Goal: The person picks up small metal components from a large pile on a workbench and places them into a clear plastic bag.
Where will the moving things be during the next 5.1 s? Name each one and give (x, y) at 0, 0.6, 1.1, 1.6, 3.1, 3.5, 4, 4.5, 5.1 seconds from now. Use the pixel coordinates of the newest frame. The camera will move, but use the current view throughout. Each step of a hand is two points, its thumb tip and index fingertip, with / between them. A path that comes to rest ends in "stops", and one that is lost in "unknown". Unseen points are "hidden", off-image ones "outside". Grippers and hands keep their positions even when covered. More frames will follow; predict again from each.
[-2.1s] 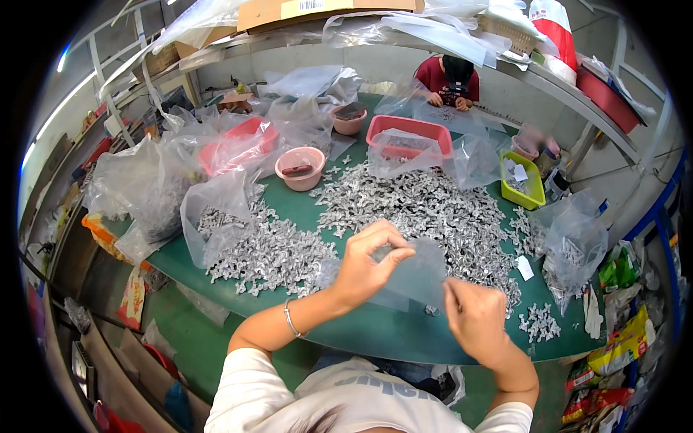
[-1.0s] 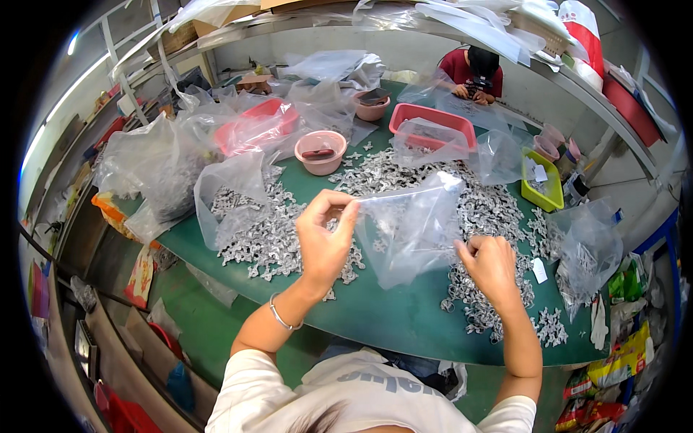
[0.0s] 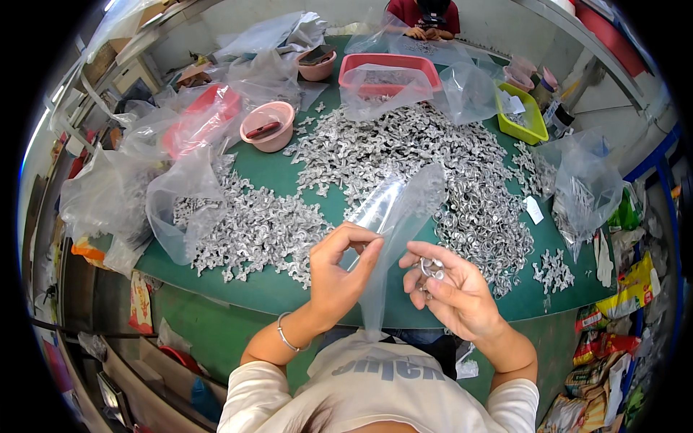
clear plastic bag: (396, 222) (400, 224) (406, 225) (415, 235) (394, 261) (387, 266) stops
small silver metal ring pieces: (431, 272) (434, 276) (437, 269) (444, 270) (459, 301) (449, 299) (449, 299) (448, 309) (445, 318)
left hand: (379, 244)/(376, 241) (386, 248)/(385, 244) (403, 257)/(404, 253) (412, 265)/(414, 260) (407, 301)/(417, 287) (422, 306)/(424, 280) (427, 304)/(435, 288) (429, 311)/(435, 290) (431, 321)/(438, 302)
right hand: (434, 281)/(411, 243) (426, 299)/(417, 245) (433, 285)/(421, 250) (446, 281)/(434, 244) (447, 299)/(443, 283) (440, 293)/(443, 286) (440, 301)/(445, 290) (443, 312)/(450, 306) (431, 317)/(438, 314)

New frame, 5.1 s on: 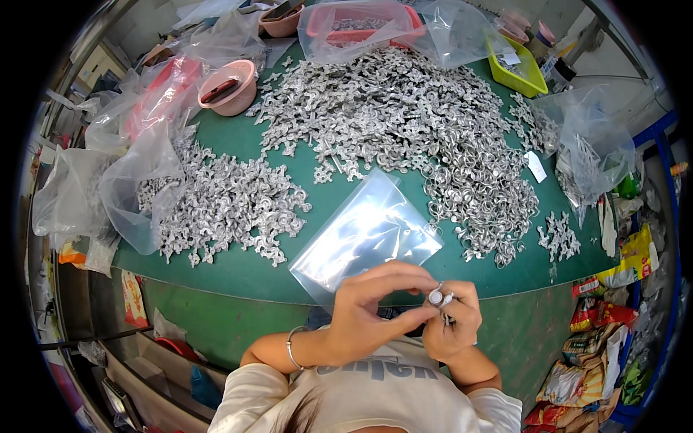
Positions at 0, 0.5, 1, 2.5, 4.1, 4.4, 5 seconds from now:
small silver metal ring pieces: (443, 302) (465, 286) (466, 289) (463, 291) (437, 304) (448, 307) (456, 300)
small silver metal ring pieces: hidden (425, 285) (427, 293) (415, 291) (390, 303) (389, 302) (402, 283)
left hand: (425, 308)/(433, 283) (415, 292)/(426, 272) (415, 300)/(432, 278) (415, 293)/(422, 278) (420, 309)/(429, 291) (422, 309)/(425, 298) (407, 289)/(421, 274)
right hand: (424, 299)/(434, 298) (453, 287)/(459, 266) (446, 294)/(456, 277) (444, 298)/(445, 285) (424, 308)/(431, 305) (432, 305)/(441, 293) (442, 298)/(450, 295)

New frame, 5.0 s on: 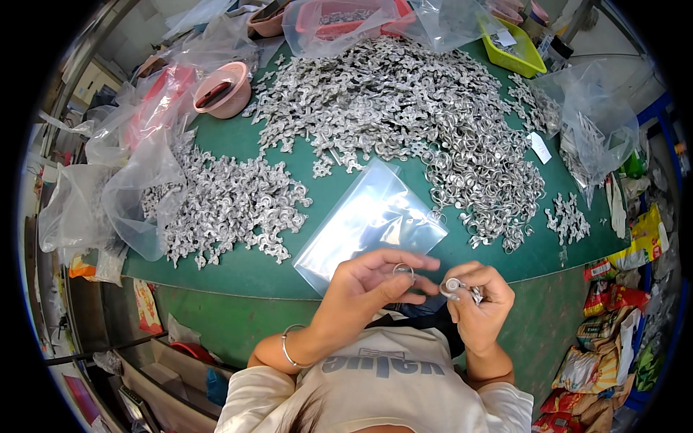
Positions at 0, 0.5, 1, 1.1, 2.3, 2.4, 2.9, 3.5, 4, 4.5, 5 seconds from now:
small silver metal ring pieces: (460, 289) (461, 286) (457, 296) (457, 296) (459, 302) (457, 303) (455, 302) (454, 299) (445, 307) (459, 297) (462, 296)
small silver metal ring pieces: (403, 274) (403, 275) (427, 300) (427, 300) (425, 296) (425, 296) (426, 300) (423, 291) (419, 298) (427, 292) (422, 295)
left hand: (408, 279)/(422, 264) (410, 287)/(423, 269) (418, 314)/(430, 289) (419, 315)/(431, 289) (421, 312)/(420, 297) (422, 312)/(421, 299) (423, 315)/(423, 301) (412, 291)/(436, 281) (407, 289)/(445, 289) (419, 299)/(440, 278) (423, 311)/(423, 282)
right hand: (446, 287)/(454, 284) (449, 283)/(457, 284) (446, 293)/(452, 292) (446, 293)/(452, 292) (445, 299)/(451, 298) (444, 299)/(450, 296) (443, 298)/(449, 294) (444, 295)/(439, 291) (435, 304)/(430, 299) (444, 297)/(442, 293) (454, 294)/(451, 292)

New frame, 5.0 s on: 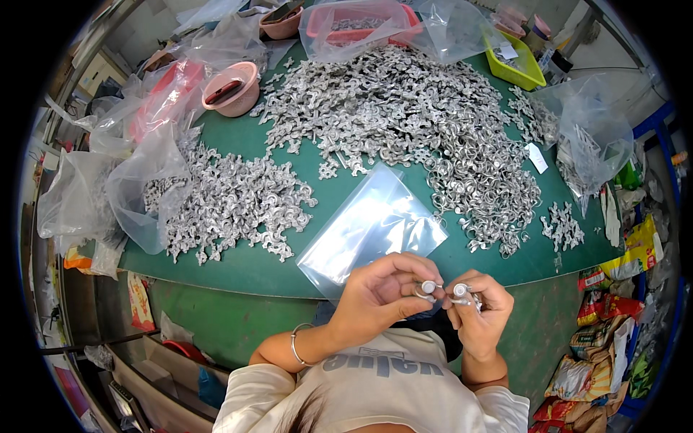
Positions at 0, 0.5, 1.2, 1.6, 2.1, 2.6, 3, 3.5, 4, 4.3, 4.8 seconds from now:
small silver metal ring pieces: (463, 293) (443, 285) (448, 276) (450, 292) (454, 298) (466, 299) (467, 301) (471, 308) (472, 311) (472, 312) (482, 314)
small silver metal ring pieces: (427, 290) (418, 275) (396, 264) (408, 279) (411, 285) (420, 287) (424, 288) (434, 293) (435, 295) (433, 296) (440, 298)
left hand: (428, 305)/(428, 277) (418, 285)/(422, 256) (400, 268)/(412, 254) (417, 290)/(431, 274) (419, 298)/(434, 279) (432, 304)/(444, 278) (439, 309)/(451, 282) (453, 311)/(463, 293) (455, 311)/(463, 297) (454, 312)/(463, 299) (455, 326)/(462, 243)
right hand: (455, 291)/(453, 290) (430, 278)/(436, 282) (435, 281)/(451, 257) (428, 298)/(451, 274) (428, 306)/(456, 288) (437, 310)/(473, 290) (442, 313)/(475, 295) (437, 323)/(476, 300) (447, 320)/(479, 303) (448, 318)/(478, 304) (464, 320)/(490, 306)

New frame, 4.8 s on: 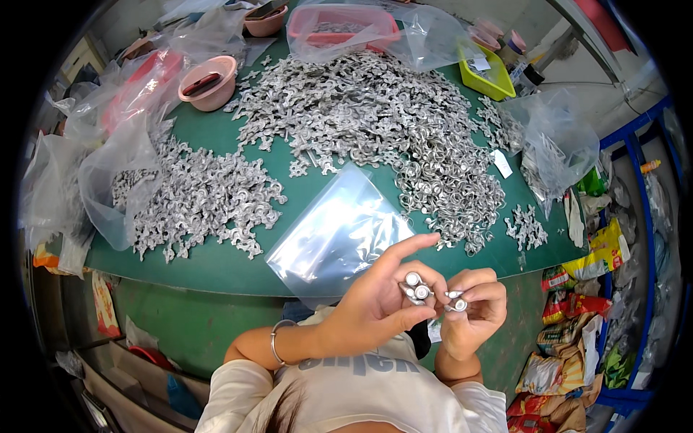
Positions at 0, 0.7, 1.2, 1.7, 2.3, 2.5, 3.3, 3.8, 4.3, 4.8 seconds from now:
small silver metal ring pieces: (456, 302) (450, 302) (446, 304) (439, 295) (440, 303) (438, 304) (434, 299) (433, 298) hidden hidden
small silver metal ring pieces: (416, 287) (413, 290) (414, 292) (407, 286) (401, 293) (401, 296) (397, 296) (400, 298) (440, 264) (471, 250)
left hand: (432, 314)/(435, 235) (430, 319)/(436, 240) (432, 315)/(446, 288) (424, 303)/(439, 277) (421, 309)/(432, 289) (426, 316)/(434, 295) (420, 311)/(430, 293) (424, 320)/(432, 304) (442, 268)/(445, 271) (470, 253)/(474, 252)
right hand: (439, 308)/(463, 295) (427, 311)/(455, 296) (423, 315)/(452, 298) (422, 303)/(445, 294) (416, 307)/(441, 316) (417, 308)/(436, 317) (436, 295)/(450, 287) (437, 290)/(439, 282) (536, 254)/(536, 249) (561, 225)/(558, 228)

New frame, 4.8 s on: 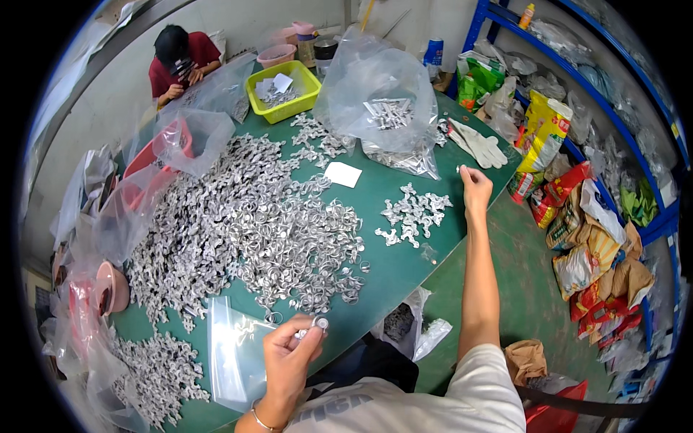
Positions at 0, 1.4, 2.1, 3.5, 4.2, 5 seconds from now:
small silver metal ring pieces: hidden (356, 339) (355, 344) (401, 246) (466, 161) hidden
small silver metal ring pieces: (314, 327) (317, 341) (316, 346) hidden (304, 323) (296, 390)
left hand: (316, 330)/(320, 326) (325, 346)/(331, 335) (326, 350)/(332, 338) (358, 315)/(357, 300) (322, 328)/(322, 310) (305, 396)/(308, 380)
right hand: (460, 170)/(461, 173) (339, 355)/(347, 343) (339, 357)/(345, 345) (411, 244)/(408, 248) (465, 160)/(476, 151) (276, 339)/(265, 333)

